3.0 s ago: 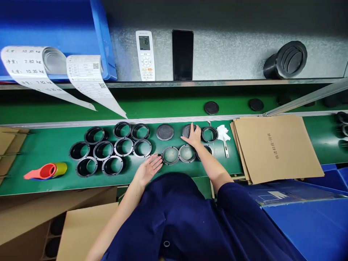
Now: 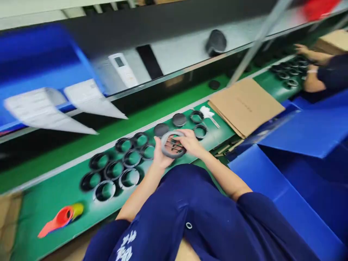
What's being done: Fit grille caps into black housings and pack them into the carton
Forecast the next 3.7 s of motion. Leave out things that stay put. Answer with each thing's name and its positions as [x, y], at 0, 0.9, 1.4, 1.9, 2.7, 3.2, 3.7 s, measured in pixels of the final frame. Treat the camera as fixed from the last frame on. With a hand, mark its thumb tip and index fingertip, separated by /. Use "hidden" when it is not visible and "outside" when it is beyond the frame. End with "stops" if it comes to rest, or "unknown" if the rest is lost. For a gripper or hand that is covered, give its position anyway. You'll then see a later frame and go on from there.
black housing with grille cap: [161, 130] [161, 130] [161, 130] [161, 130] [158, 129] [159, 130] outside
round black grille cap: [179, 119] [179, 119] [179, 119] [179, 119] [179, 119] [176, 122] [149, 140]
round black grille cap: [173, 144] [166, 144] [165, 141] [179, 125] [190, 118] hidden hidden
black cylindrical housing: [179, 123] [179, 123] [179, 123] [179, 123] [179, 123] [178, 124] [151, 145]
left hand: [157, 136]/[173, 135] [148, 141]/[161, 137] [147, 138]/[160, 132] [165, 128]/[171, 129] [164, 128]/[161, 129] [170, 136]/[152, 126] outside

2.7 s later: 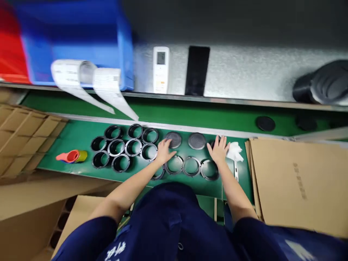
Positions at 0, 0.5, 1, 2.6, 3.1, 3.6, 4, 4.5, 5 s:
black housing with grille cap: [173, 139] [172, 143] [56, 241] [94, 206] hidden hidden hidden hidden [88, 209]
round black grille cap: [197, 141] [197, 142] [153, 151] [93, 193] hidden hidden hidden hidden [94, 192]
round black grille cap: [215, 147] hidden hidden hidden [222, 149] [222, 149] [220, 147] [185, 152] [75, 238]
black cylindrical housing: [196, 144] [198, 144] [154, 156] hidden hidden hidden hidden hidden hidden
black cylindrical housing: [220, 152] [220, 152] [220, 152] [220, 152] [220, 152] [220, 152] [217, 151] [179, 154] hidden
left hand: [177, 146]/[174, 143] [177, 159]/[167, 137] [63, 241]/[28, 257] [97, 204]/[94, 200] unknown
right hand: [208, 145]/[217, 137] [193, 149]/[200, 132] [149, 164]/[151, 143] [100, 197]/[98, 191] [54, 244]/[49, 253] [164, 165]/[164, 163] [212, 156]/[225, 148] [175, 164]/[183, 144] [62, 244]/[71, 223]

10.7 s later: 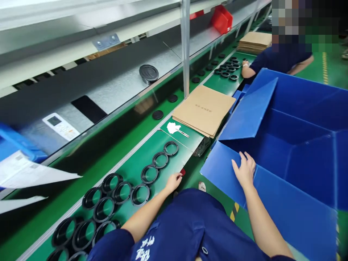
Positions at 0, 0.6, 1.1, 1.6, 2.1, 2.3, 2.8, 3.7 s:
round black grille cap: [158, 115] [158, 115] [154, 115] [152, 120] [156, 154] [151, 172] [162, 184] [157, 197]
left hand: [180, 178]/[183, 178] [169, 133]/[169, 133] [156, 117]/[157, 119] [152, 122]/[150, 124] [149, 159]/[150, 160] [142, 168]/[150, 162] [145, 181]/[158, 170] [143, 197]/[156, 184]

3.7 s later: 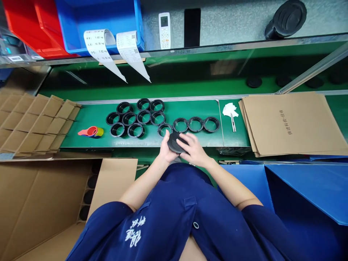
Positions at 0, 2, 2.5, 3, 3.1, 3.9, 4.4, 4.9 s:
round black grille cap: [177, 142] [214, 122] stops
round black grille cap: [253, 82] [244, 82] [222, 80] [166, 110] [164, 113] [176, 122] [177, 119] [175, 119]
right hand: [182, 151]/[178, 141] [248, 79]/[246, 82] [223, 75]/[225, 77] [161, 116]/[161, 123] [161, 119]/[164, 125] [176, 108]/[178, 110] [178, 106]/[180, 104] [178, 108]/[178, 102]

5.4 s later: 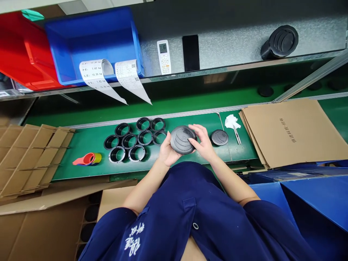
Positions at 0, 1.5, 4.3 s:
round black grille cap: [183, 140] [186, 151] outside
black cylindrical housing: [198, 140] [198, 140] [92, 250]
left hand: [170, 132]/[184, 130] [181, 142]/[188, 143] [91, 254]/outside
right hand: [189, 140]/[188, 129] [188, 163]/[186, 149] unknown

